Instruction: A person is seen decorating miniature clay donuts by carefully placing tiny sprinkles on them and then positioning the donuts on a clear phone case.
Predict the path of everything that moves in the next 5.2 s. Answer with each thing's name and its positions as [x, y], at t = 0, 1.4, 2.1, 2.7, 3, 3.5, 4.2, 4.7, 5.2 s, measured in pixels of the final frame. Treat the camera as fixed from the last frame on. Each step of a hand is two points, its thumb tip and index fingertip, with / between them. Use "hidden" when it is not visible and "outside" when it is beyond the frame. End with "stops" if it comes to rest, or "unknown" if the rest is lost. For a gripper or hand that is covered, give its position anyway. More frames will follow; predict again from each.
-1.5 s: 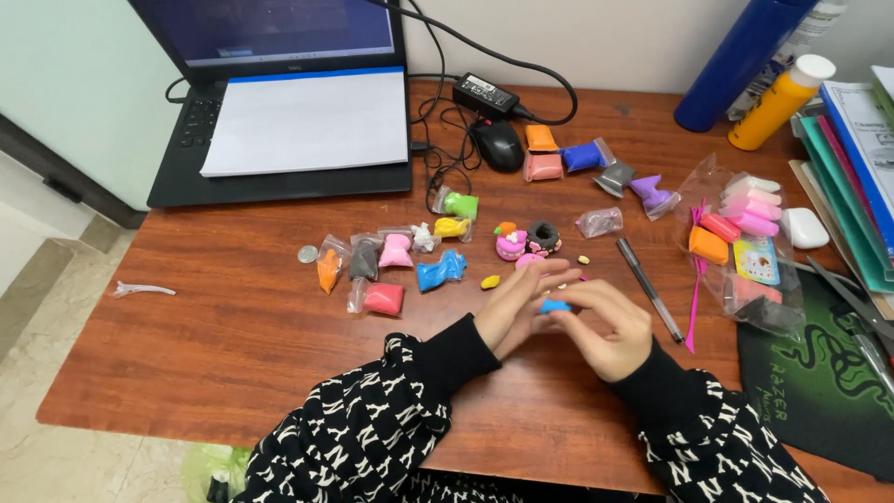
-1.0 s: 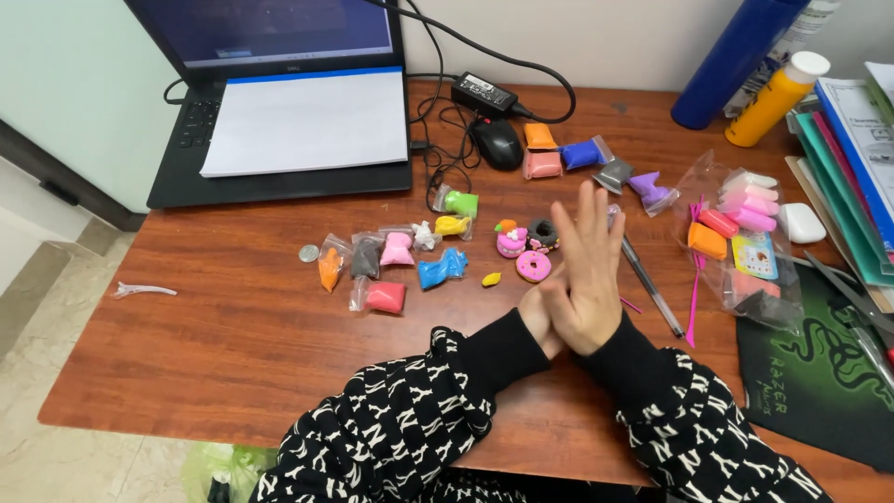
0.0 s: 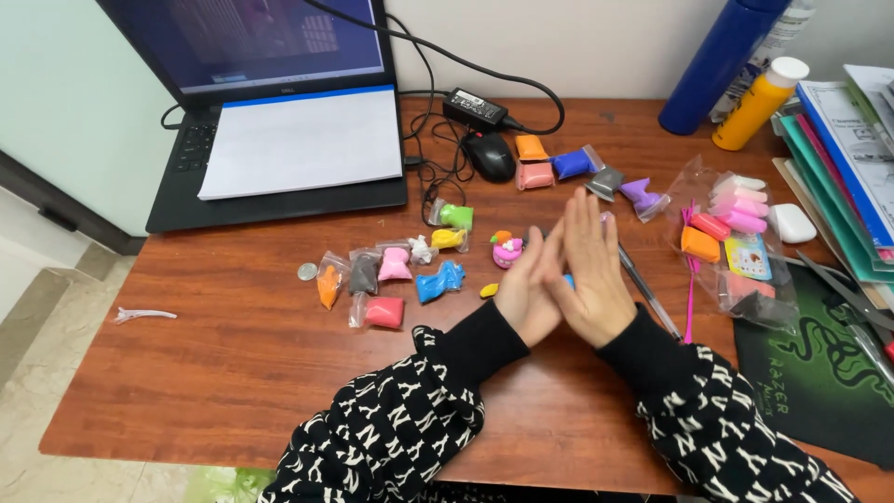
small piece of blue clay: [568, 281] hidden hidden [561, 283] [561, 285] [563, 288] [564, 291] [545, 274] [554, 281]
left hand: [536, 221]/[576, 204] [533, 203]/[560, 183] [535, 206]/[585, 195] [533, 209]/[582, 201] [489, 302]/[503, 201] [540, 218]/[586, 218] [541, 226]/[598, 228] [508, 227]/[563, 224] [542, 275]/[550, 261]
right hand: [542, 278]/[565, 200] [514, 326]/[526, 238] [506, 289]/[524, 186] [527, 286]/[544, 193] [494, 319]/[504, 216] [490, 284]/[512, 192] [552, 235]/[561, 162] [530, 291]/[539, 258] [533, 299]/[551, 256]

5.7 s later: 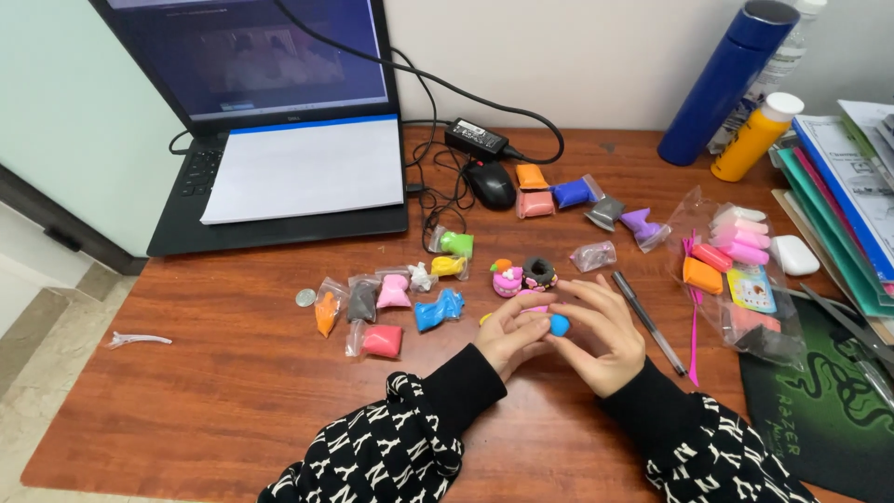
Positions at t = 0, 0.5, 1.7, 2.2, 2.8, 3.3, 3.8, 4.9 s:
small piece of blue clay: [559, 324] [557, 327] [552, 324] [507, 282] [525, 352] [525, 354] hidden [525, 329]
left hand: [546, 323]/[552, 298] [553, 327]/[556, 298] [554, 329]/[555, 308] [512, 287]/[510, 264] [529, 367]/[530, 342] [506, 312]/[514, 306] [509, 285]/[573, 292] [530, 304]/[547, 279]
right hand: [541, 333]/[551, 307] [540, 333]/[545, 309] [543, 329]/[546, 306] [569, 306]/[569, 287] [591, 302]/[590, 293] [528, 355]/[513, 338] [525, 347]/[510, 331] [531, 356]/[523, 303]

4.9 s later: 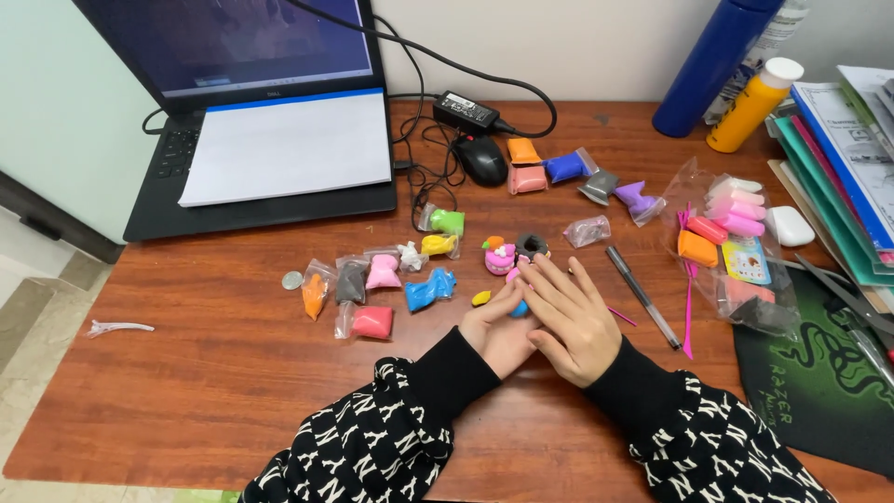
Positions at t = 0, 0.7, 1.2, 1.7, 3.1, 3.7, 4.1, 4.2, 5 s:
small piece of blue clay: [520, 309] [553, 289] [548, 299] [545, 302] hidden hidden hidden hidden [487, 292]
left hand: [525, 284]/[542, 258] [652, 502]/[713, 485] unknown
right hand: [526, 336]/[517, 282] [547, 293]/[546, 267] [542, 304]/[539, 278] [538, 307]/[535, 282] [482, 379]/[488, 272] [472, 342]/[475, 237] [482, 342]/[487, 242] [483, 333]/[487, 234] [560, 300]/[553, 287]

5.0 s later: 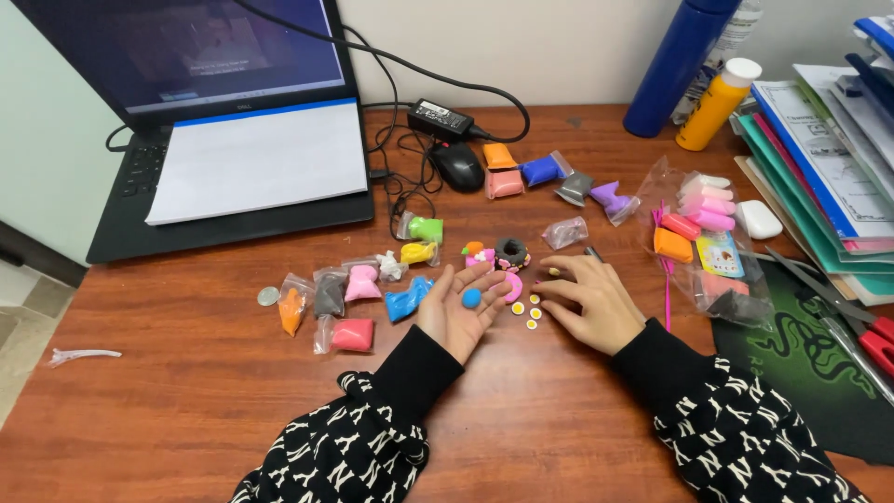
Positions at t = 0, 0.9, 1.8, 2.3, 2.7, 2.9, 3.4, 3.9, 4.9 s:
small piece of blue clay: [471, 298] [468, 299] [500, 314] [521, 302] [524, 308] [514, 300] [516, 342] stops
left hand: [450, 263]/[489, 265] [448, 266]/[485, 267] [483, 270]/[529, 270] [517, 305]/[522, 294] [522, 308]/[524, 294] [521, 306]/[516, 281] [516, 354]/[513, 333] [513, 349]/[513, 336] [519, 356]/[513, 333]
right hand: [543, 302]/[536, 289] [554, 329]/[530, 333] [503, 324]/[501, 300] [513, 318]/[518, 284] [516, 318]/[519, 289] [542, 296]/[549, 257] [680, 223]/[681, 197] outside unknown

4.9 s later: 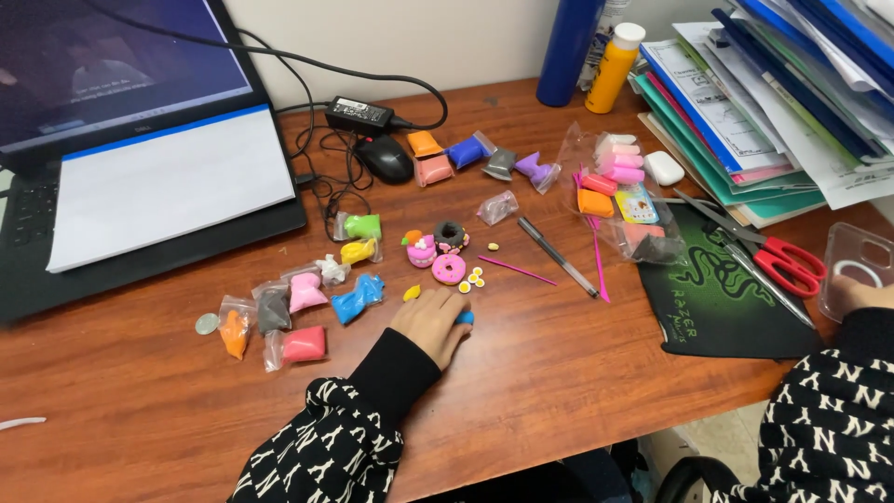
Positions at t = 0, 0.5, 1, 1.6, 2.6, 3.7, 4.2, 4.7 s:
small piece of blue clay: [465, 319] [466, 319] [453, 321] [453, 321] [462, 343] stops
clear phone case with white ring: hidden hidden [692, 267] [484, 307] [485, 288] [454, 339] [460, 341] [461, 342]
left hand: [473, 330]/[464, 309] [474, 329]/[465, 308] [475, 322]/[475, 292] [408, 282]/[436, 282] [458, 343]/[450, 318] [410, 330]/[397, 310] [427, 335]/[425, 322] [440, 360]/[454, 345]

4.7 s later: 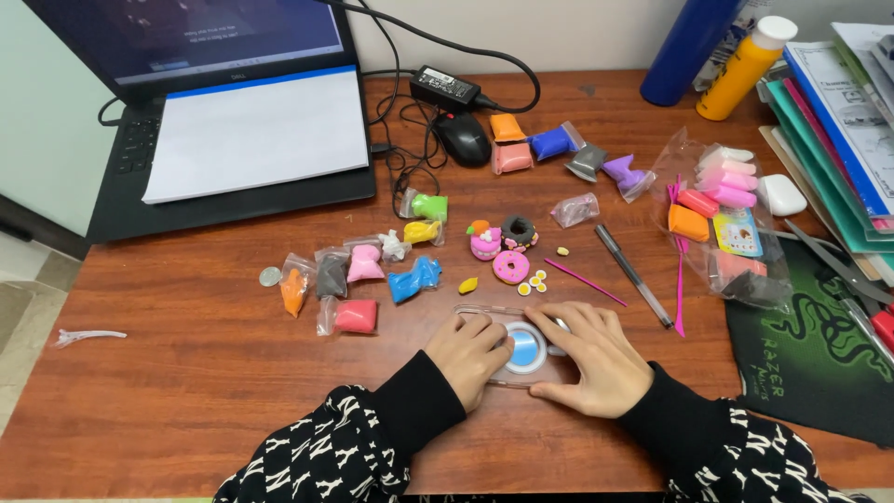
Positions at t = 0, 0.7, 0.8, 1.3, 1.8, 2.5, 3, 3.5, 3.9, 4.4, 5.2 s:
small piece of blue clay: [522, 348] [522, 348] [522, 348] [534, 323] [536, 320] [527, 341] [531, 355] [510, 319] [512, 327] [540, 304] [534, 309]
clear phone case with white ring: [517, 348] [516, 353] [515, 354] [531, 325] [534, 319] [526, 330] [534, 323] [775, 194] [787, 223] stops
left hand: [490, 360]/[508, 348] [411, 302]/[435, 280] [411, 302]/[434, 279] [420, 309]/[438, 290] [531, 337]/[534, 300] [522, 339]/[525, 330] [507, 348]/[531, 344] [503, 321]/[508, 299] [506, 324]/[511, 306] [537, 303]/[535, 278] [529, 301]/[523, 289]
right hand: [529, 392]/[526, 311] [530, 392]/[528, 317] [529, 390]/[529, 317] [549, 357]/[542, 299] [588, 302]/[516, 321] [572, 313]/[513, 320] [577, 294]/[518, 322] [754, 213]/[789, 200] [771, 222]/[804, 226] [539, 293]/[531, 269] [537, 313]/[533, 305]

